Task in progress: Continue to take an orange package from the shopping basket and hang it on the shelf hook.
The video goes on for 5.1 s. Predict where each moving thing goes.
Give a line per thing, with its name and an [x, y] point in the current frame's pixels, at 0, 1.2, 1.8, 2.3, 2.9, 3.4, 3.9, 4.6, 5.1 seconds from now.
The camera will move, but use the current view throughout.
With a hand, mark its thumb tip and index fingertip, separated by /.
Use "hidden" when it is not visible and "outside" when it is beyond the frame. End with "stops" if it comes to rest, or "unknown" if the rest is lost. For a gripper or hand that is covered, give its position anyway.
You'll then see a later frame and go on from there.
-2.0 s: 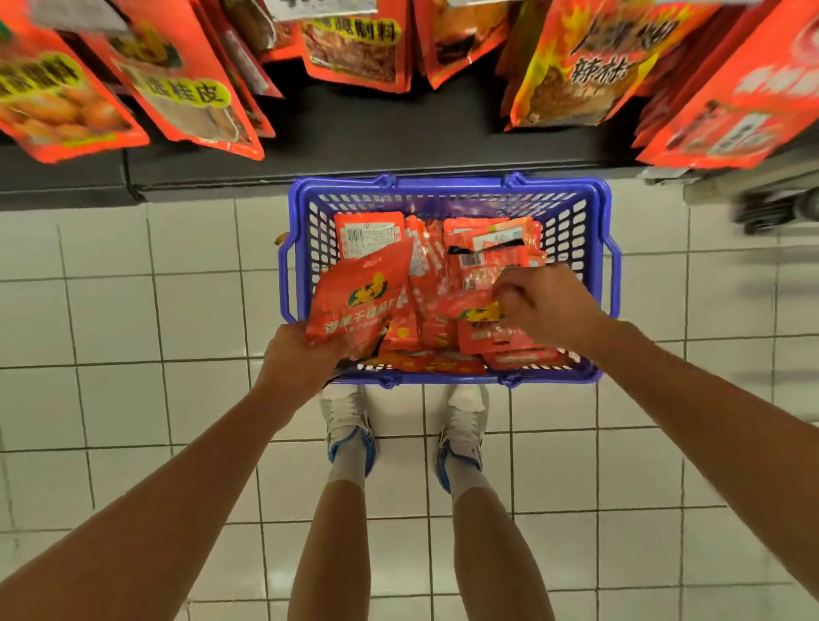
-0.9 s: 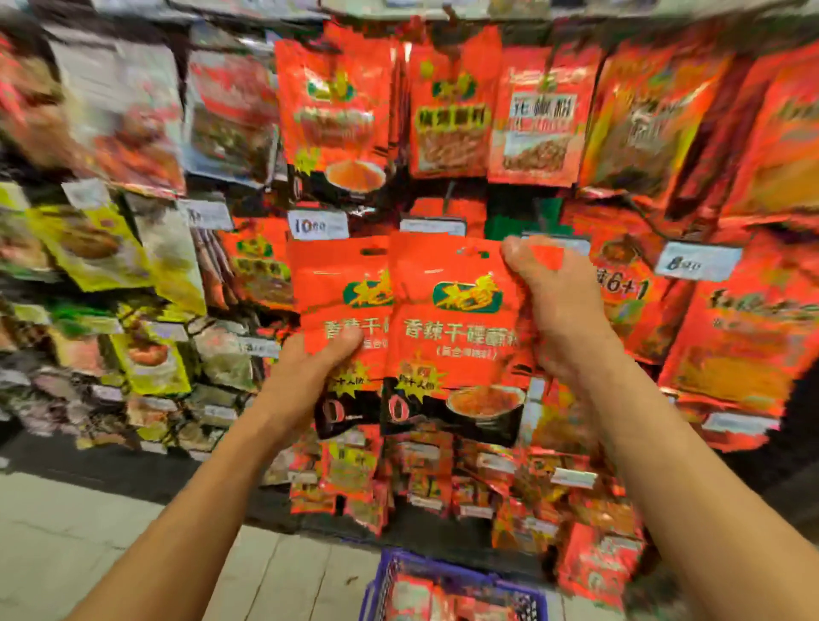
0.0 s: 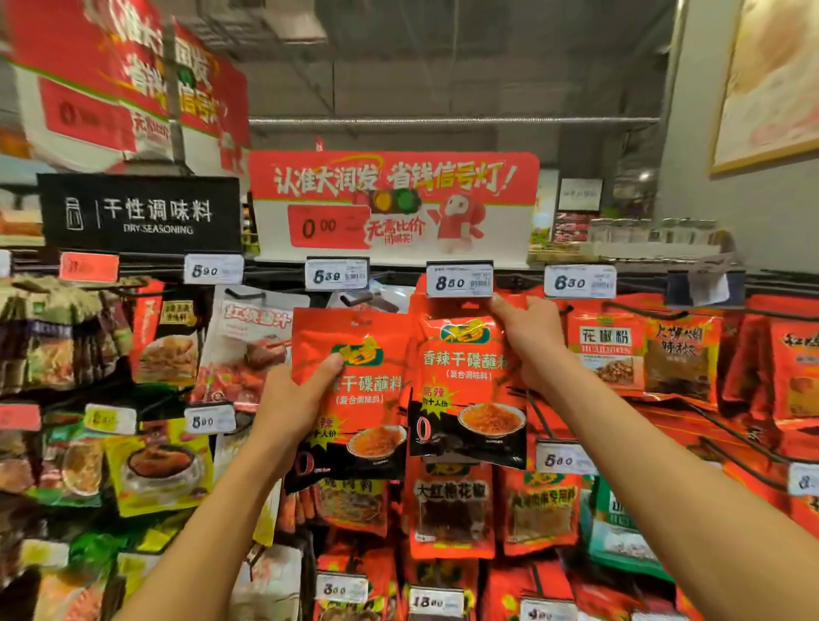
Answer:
orange spicy chili dip packet: [348, 397] [453, 374] [455, 362] [453, 347] [455, 339] [454, 345] [458, 359] hidden hidden
left hand: [340, 357]/[342, 363] [439, 308]/[442, 319] [448, 357]/[422, 344] [447, 343]/[416, 335] [449, 355]/[406, 331] [452, 340]/[413, 326] [428, 364]/[424, 351] outside outside
right hand: [485, 294]/[491, 310] [481, 293]/[500, 302] [469, 345]/[499, 341] [468, 329]/[504, 325] [470, 319]/[507, 314] [465, 323]/[503, 317] [526, 361]/[515, 365] outside outside

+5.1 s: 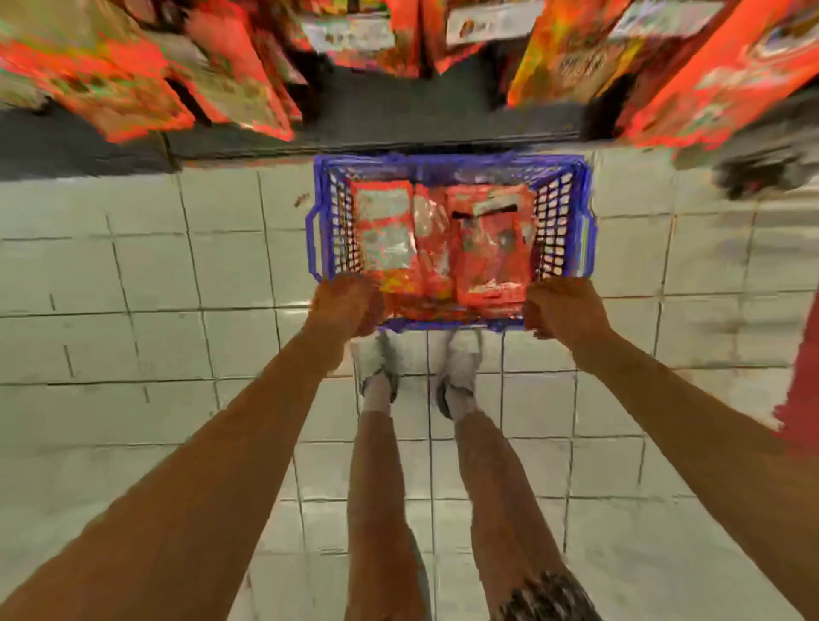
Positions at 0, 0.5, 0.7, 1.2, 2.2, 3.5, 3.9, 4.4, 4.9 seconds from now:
orange spicy chili dip packet: [491, 256] [485, 258] [477, 260] [420, 278] [382, 261] [391, 262] [375, 243] [280, 197] hidden
orange spicy chili dip packet: hidden hidden hidden [486, 278] [460, 257] [452, 253] [470, 245] [680, 179] hidden
left hand: [372, 287]/[378, 289] [394, 295]/[398, 299] [396, 297]/[398, 296] [402, 287]/[401, 279] [382, 280]/[369, 264] [387, 278]/[376, 265] [386, 270]/[370, 253] [192, 187]/[268, 187] unknown
right hand: [533, 301]/[534, 299] [496, 274]/[521, 271] [501, 280]/[499, 278] [498, 279]/[495, 285] [484, 297]/[469, 249] [475, 275]/[457, 250] [487, 255]/[477, 245] outside unknown

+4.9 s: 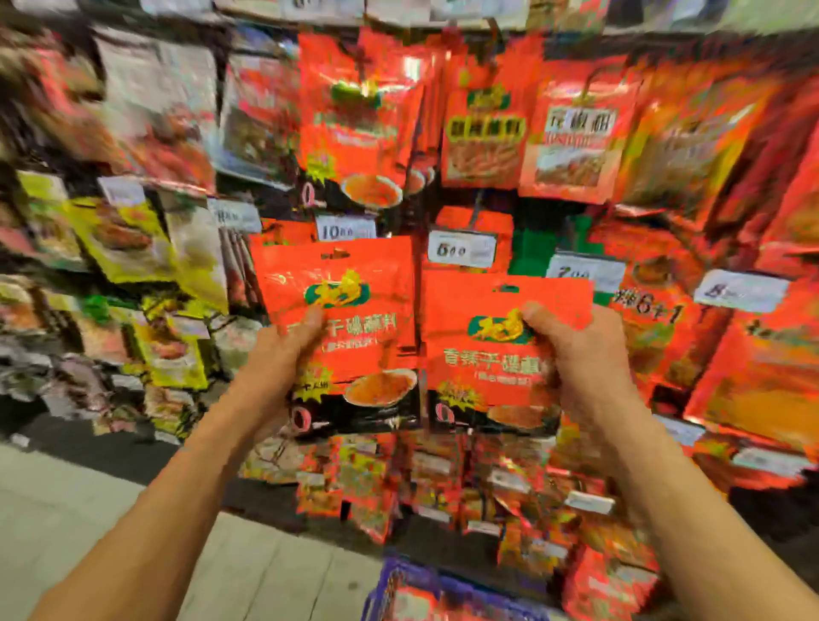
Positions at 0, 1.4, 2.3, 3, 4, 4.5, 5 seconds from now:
orange spicy chili dip packet: [346, 333] [325, 155] [356, 135] [369, 139] [350, 132] stops
orange spicy chili dip packet: [499, 356] [403, 173] hidden hidden hidden hidden hidden
left hand: [336, 318]/[340, 314] [295, 62]/[306, 83] [341, 128]/[307, 78] [344, 171]/[308, 104] [278, 135]/[294, 136] [384, 326]/[398, 331] [447, 575]/[455, 575]
right hand: [516, 307]/[521, 306] [410, 42]/[397, 83] [362, 112]/[421, 103] [382, 137]/[422, 125] [427, 142]/[414, 146] [543, 361]/[535, 370] [565, 619]/outside

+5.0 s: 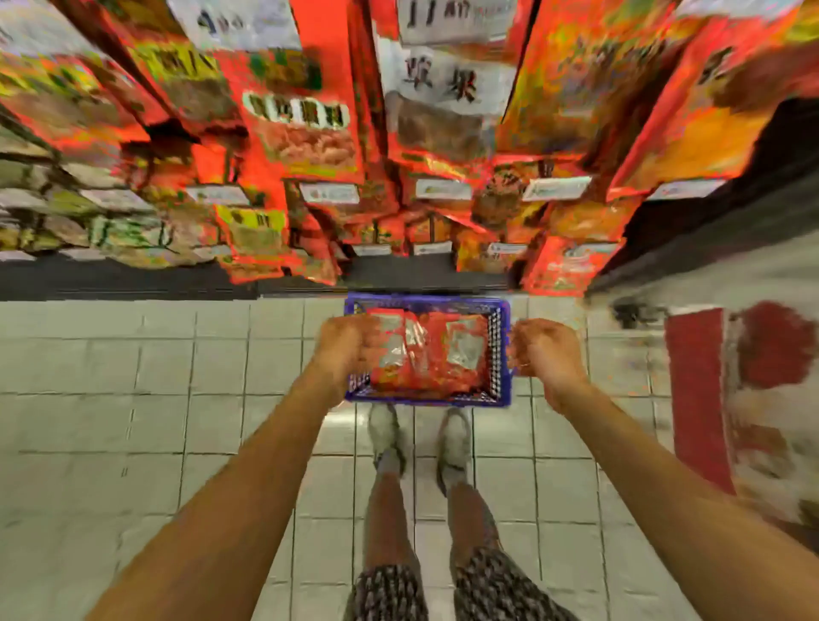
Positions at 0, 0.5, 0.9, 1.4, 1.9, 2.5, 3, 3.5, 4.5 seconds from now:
orange barbecue seasoning packet: hidden [401, 387] [398, 395] [392, 371] [390, 372] [388, 347] [346, 254] hidden hidden
orange barbecue seasoning packet: hidden [426, 389] [418, 394] [428, 370] [420, 360] [428, 344] [485, 242] hidden hidden
left hand: [376, 331]/[384, 329] [390, 383]/[392, 386] [390, 410]/[404, 402] [388, 365]/[389, 367] [398, 349]/[399, 350] [401, 337]/[404, 334] [338, 225]/[339, 212] unknown
right hand: [517, 333]/[509, 343] [468, 390]/[467, 400] [425, 396]/[428, 400] [438, 374]/[436, 367] [427, 348]/[427, 347] [439, 323]/[437, 324] [507, 185]/[499, 191] unknown

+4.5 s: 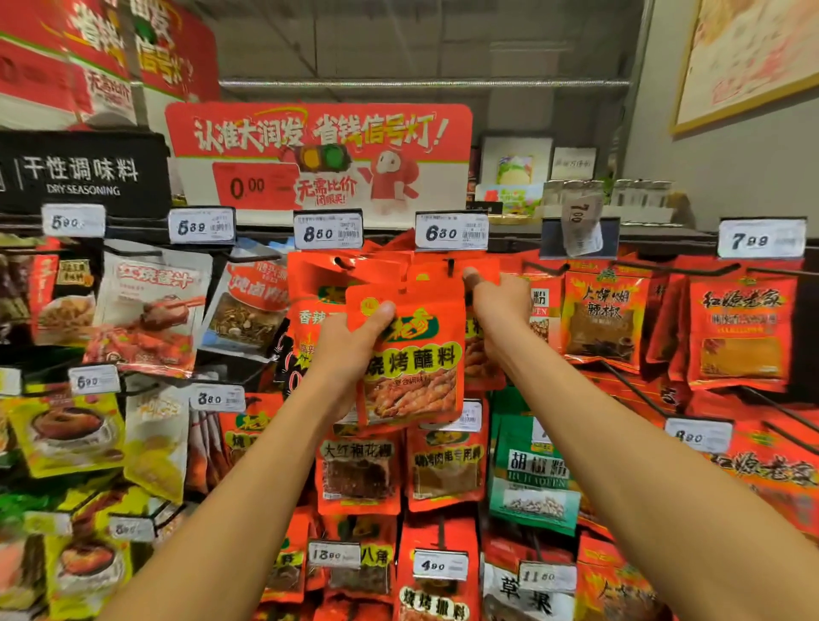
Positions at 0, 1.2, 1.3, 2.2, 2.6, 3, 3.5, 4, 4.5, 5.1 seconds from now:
orange barbecue seasoning packet: [409, 356] [443, 328] [445, 320] [452, 303] stops
left hand: [391, 305]/[394, 314] [422, 264]/[412, 285] [412, 274]/[408, 279] [440, 381]/[460, 389] outside outside unknown
right hand: [468, 270]/[470, 289] [465, 286]/[472, 296] [464, 280]/[475, 284] [546, 388]/[541, 396] outside outside outside outside outside outside

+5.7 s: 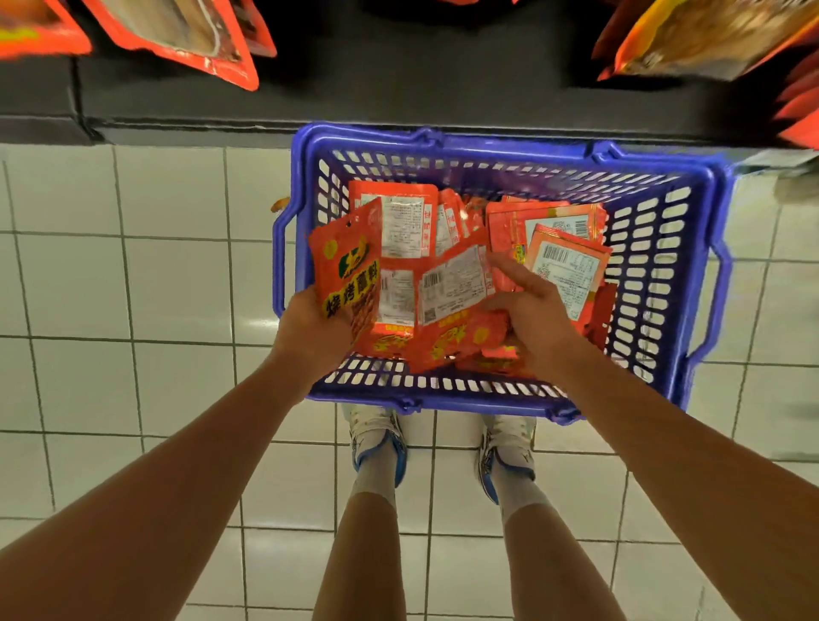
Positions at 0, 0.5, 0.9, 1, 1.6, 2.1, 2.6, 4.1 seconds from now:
orange barbecue seasoning packet: [456, 301] [548, 242] hidden hidden hidden hidden hidden hidden
left hand: [346, 302]/[354, 298] [504, 283]/[469, 226] unknown
right hand: [481, 309]/[482, 257] [625, 174]/[660, 142] unknown

